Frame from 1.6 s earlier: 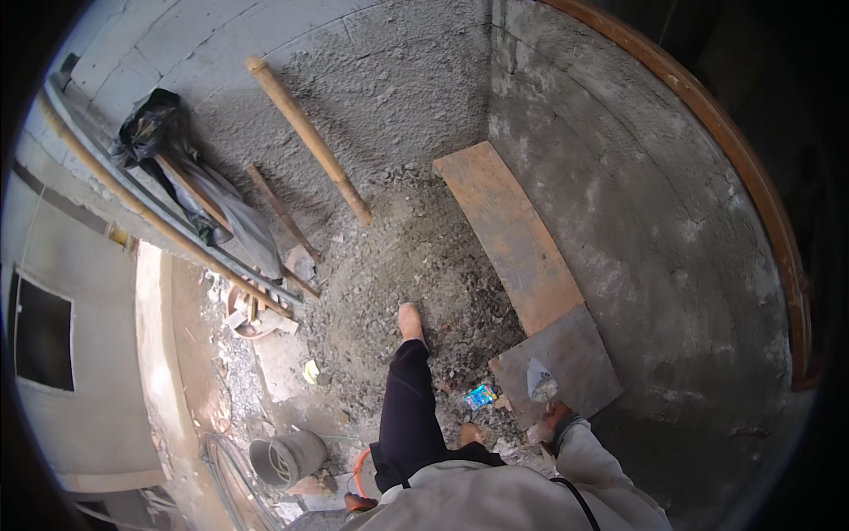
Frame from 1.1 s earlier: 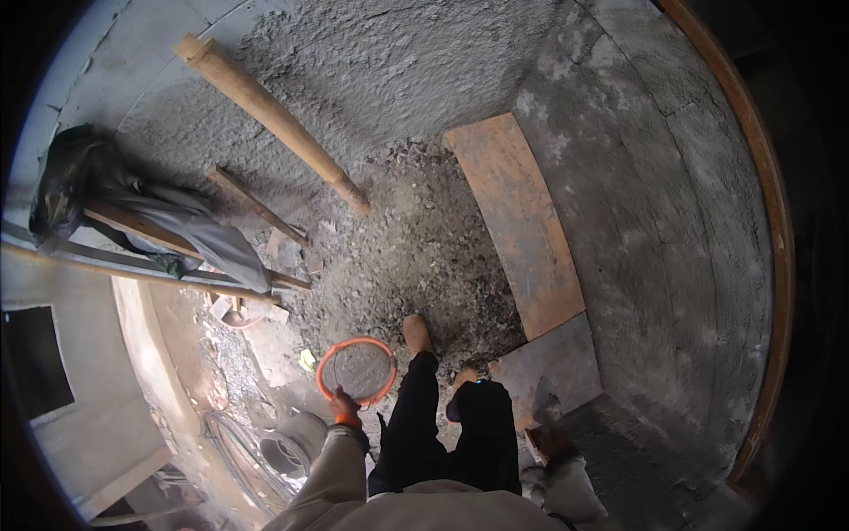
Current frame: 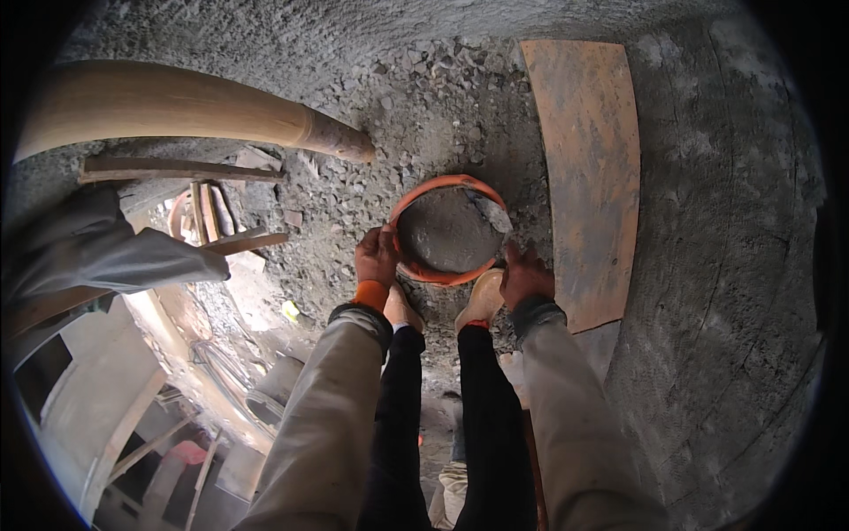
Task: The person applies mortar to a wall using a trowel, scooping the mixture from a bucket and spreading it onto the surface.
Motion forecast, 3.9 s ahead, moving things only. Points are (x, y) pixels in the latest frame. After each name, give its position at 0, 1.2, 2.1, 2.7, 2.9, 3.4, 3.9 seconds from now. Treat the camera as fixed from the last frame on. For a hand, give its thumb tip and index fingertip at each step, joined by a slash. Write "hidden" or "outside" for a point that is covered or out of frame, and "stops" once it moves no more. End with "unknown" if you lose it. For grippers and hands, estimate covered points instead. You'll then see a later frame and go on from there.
orange mortar bucket: (450, 230) (413, 222) (442, 220) (425, 221) (434, 216) (451, 219) (449, 221)
metal trowel: (492, 216) (509, 214) (467, 234) (433, 249) (626, 128) (502, 210) (462, 230)
left hand: (390, 225)/(397, 230) (349, 186)/(351, 199) (389, 181)/(387, 194) (368, 192)/(368, 192) (378, 188)/(369, 177) (412, 247)/(414, 243) (408, 252)/(407, 244)
right hand: (516, 272)/(515, 242) (564, 269)/(559, 256) (449, 271)/(454, 259) (492, 298)/(493, 270) (659, 167)/(653, 165) (517, 253)/(521, 231) (497, 281)/(500, 258)

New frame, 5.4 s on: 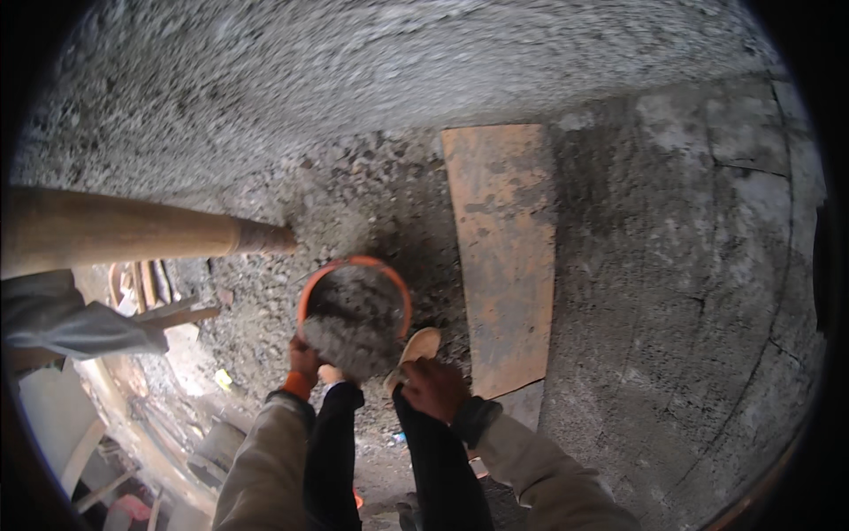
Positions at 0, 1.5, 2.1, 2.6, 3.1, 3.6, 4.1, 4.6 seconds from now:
orange mortar bucket: (354, 312) (347, 295) (340, 316) (405, 334) (345, 345) (401, 376) (377, 388) (292, 379)
metal trowel: (361, 349) (342, 359) (491, 270) (413, 345) (539, 331) (490, 345) (399, 392) (539, 402)
left hand: (315, 336)/(316, 324) (304, 335)/(303, 328) (312, 352)/(310, 345) (358, 371)/(353, 355) (301, 390)/(295, 378) (342, 417)/(339, 394) (307, 423)/(301, 404) (251, 425)/(244, 404)
right hand: (408, 387)/(405, 365) (404, 404)/(405, 374) (520, 332)/(523, 314) (455, 398)/(457, 375) (595, 387)/(585, 371) (529, 417)/(530, 389) (450, 469)/(460, 435) (606, 460)/(585, 431)

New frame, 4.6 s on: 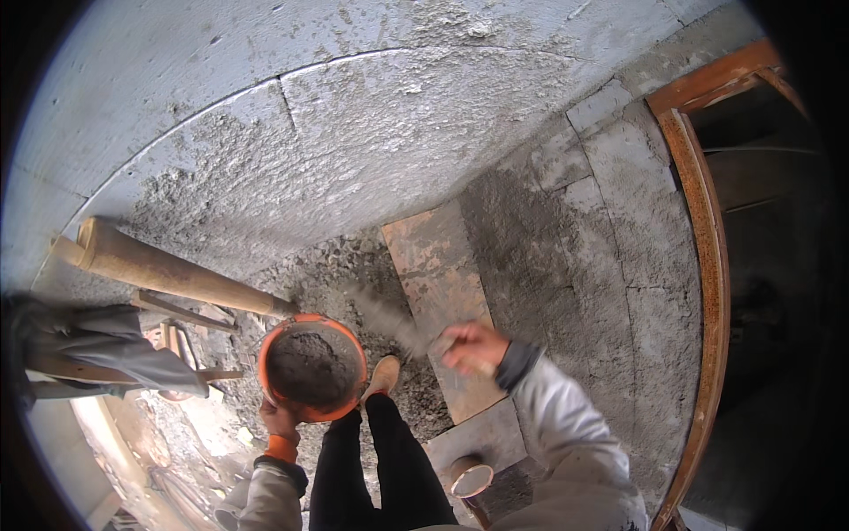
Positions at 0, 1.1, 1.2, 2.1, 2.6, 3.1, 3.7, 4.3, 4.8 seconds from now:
orange mortar bucket: (312, 368) (367, 342) (355, 344) (396, 359) (392, 342) (354, 357) (407, 375) (387, 362) (364, 386)
metal trowel: (401, 328) (382, 350) (365, 365) (419, 332) (409, 346) (605, 158) (416, 368) (379, 409) (581, 345)
left hand: (289, 396)/(285, 386) (334, 374)/(331, 368) (327, 382)/(323, 373) (365, 391)/(352, 358) (358, 381)/(354, 374) (320, 393)/(321, 389) (366, 409)/(362, 381) (341, 398)/(341, 391) (317, 419)/(319, 414)
right hand: (447, 356)/(437, 347) (421, 388)/(418, 366) (413, 403)/(407, 379) (454, 381)/(452, 366) (453, 385)/(450, 363) (633, 186)/(637, 180) (438, 410)/(435, 388) (449, 450)/(453, 423) (573, 396)/(576, 387)

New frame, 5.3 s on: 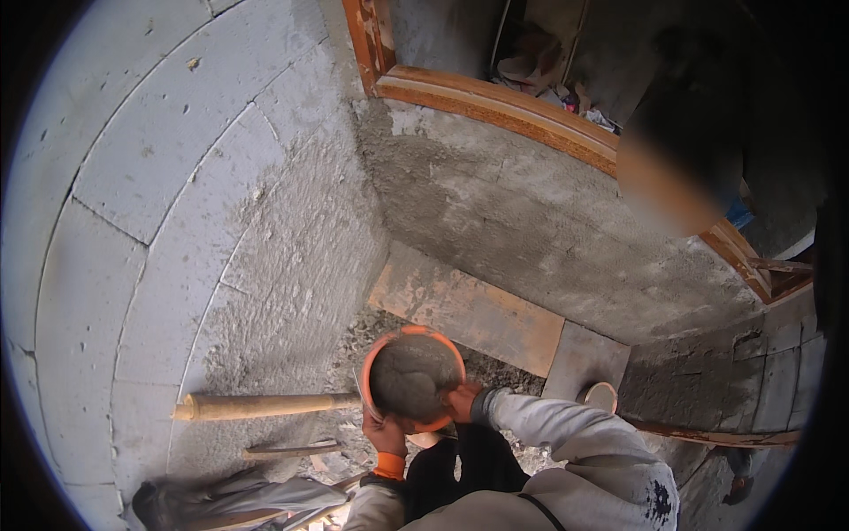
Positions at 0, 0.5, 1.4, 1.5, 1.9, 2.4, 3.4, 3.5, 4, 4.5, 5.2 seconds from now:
orange mortar bucket: (413, 378) (387, 397) (404, 402) (414, 383) (412, 356) (404, 375) (403, 412) (406, 413) (411, 429) (399, 439) (409, 443)
metal trowel: (418, 393) (394, 396) (432, 370) (432, 367) (437, 378) (416, 371) (427, 158) (412, 123) (500, 134) (439, 120) (486, 124)
left hand: (391, 412)/(386, 399) (373, 433)/(368, 426) (382, 432)/(387, 431) (398, 422)/(384, 404) (403, 403)/(383, 377) (399, 415)/(391, 406) (390, 444)/(389, 441) (391, 445)/(391, 441) (393, 458)/(402, 457) (394, 467)/(388, 465) (399, 472)/(399, 471)
right hand: (448, 411)/(442, 396) (429, 410)/(430, 396) (488, 378)/(476, 365) (463, 373)/(454, 361) (475, 375)/(466, 366) (465, 385)/(456, 368) (461, 185)/(465, 177) (440, 149)/(446, 143) (541, 165)/(545, 148) (475, 133)/(480, 121) (521, 142)/(526, 128)

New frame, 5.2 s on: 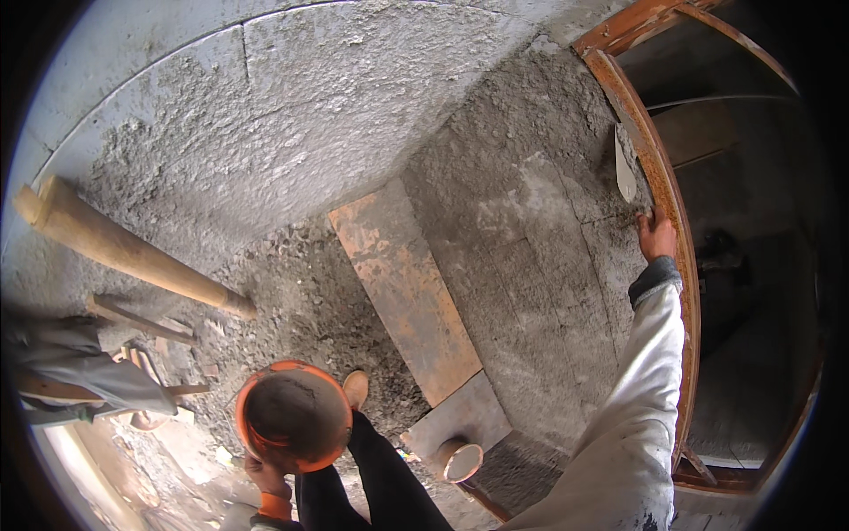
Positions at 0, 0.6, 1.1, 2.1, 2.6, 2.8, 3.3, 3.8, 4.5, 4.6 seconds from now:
orange mortar bucket: (295, 417) (276, 415) (277, 404) (310, 354) (268, 390) (289, 394) (423, 371) (452, 363) (271, 428) (266, 431)
metal trowel: (626, 174) (380, 226) (372, 410) (334, 358) (389, 360) (599, 306) (468, 336) (413, 377) (410, 382) (444, 331)
left hand: (267, 445)/(266, 443) (246, 444)/(244, 442) (253, 435)/(245, 421) (255, 403)/(248, 374) (226, 420)/(220, 403) (250, 427)/(244, 411) (373, 414)/(376, 360) (375, 445)/(355, 392) (252, 470)/(245, 468) (250, 470)/(243, 469)
right hand: (640, 217)/(650, 211) (499, 286)/(493, 266) (440, 433)/(434, 414) (388, 430)/(396, 402) (490, 382)/(482, 365) (591, 349)/(589, 347) (481, 404)/(486, 384) (447, 420)/(442, 387) (476, 408)/(464, 397) (502, 352)/(491, 347)

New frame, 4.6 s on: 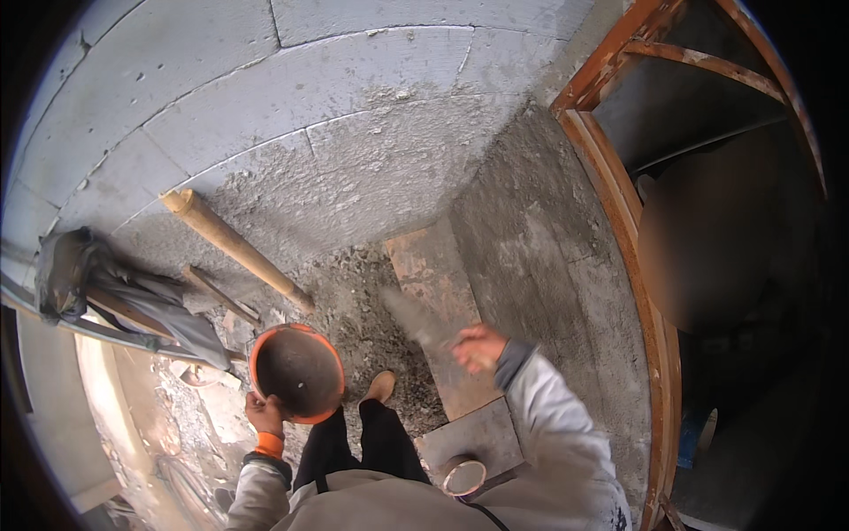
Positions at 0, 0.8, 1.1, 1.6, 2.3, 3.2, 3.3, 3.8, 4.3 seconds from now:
orange mortar bucket: (296, 373) (333, 330) (355, 306) (380, 303) (281, 388) (368, 269) (378, 266) (403, 217) (458, 227)
metal trowel: (423, 323) (395, 296) (388, 319) (389, 306) (419, 292) (415, 248) (425, 246) (433, 245) (454, 283)
left hand: (275, 396)/(270, 394) (311, 346)/(305, 350) (334, 344)/(332, 340) (347, 329)/(340, 333) (251, 408)/(245, 406) (317, 264)/(311, 264) (321, 259)/(315, 258) (345, 198)/(333, 200) (375, 240)/(365, 238)
right hand: (461, 346)/(458, 343) (404, 347)/(404, 319) (433, 341)/(437, 320) (410, 358)/(414, 345) (450, 303)/(445, 308) (424, 323)/(434, 296) (419, 319)/(429, 292) (427, 308)/(440, 279) (460, 329)/(468, 312)

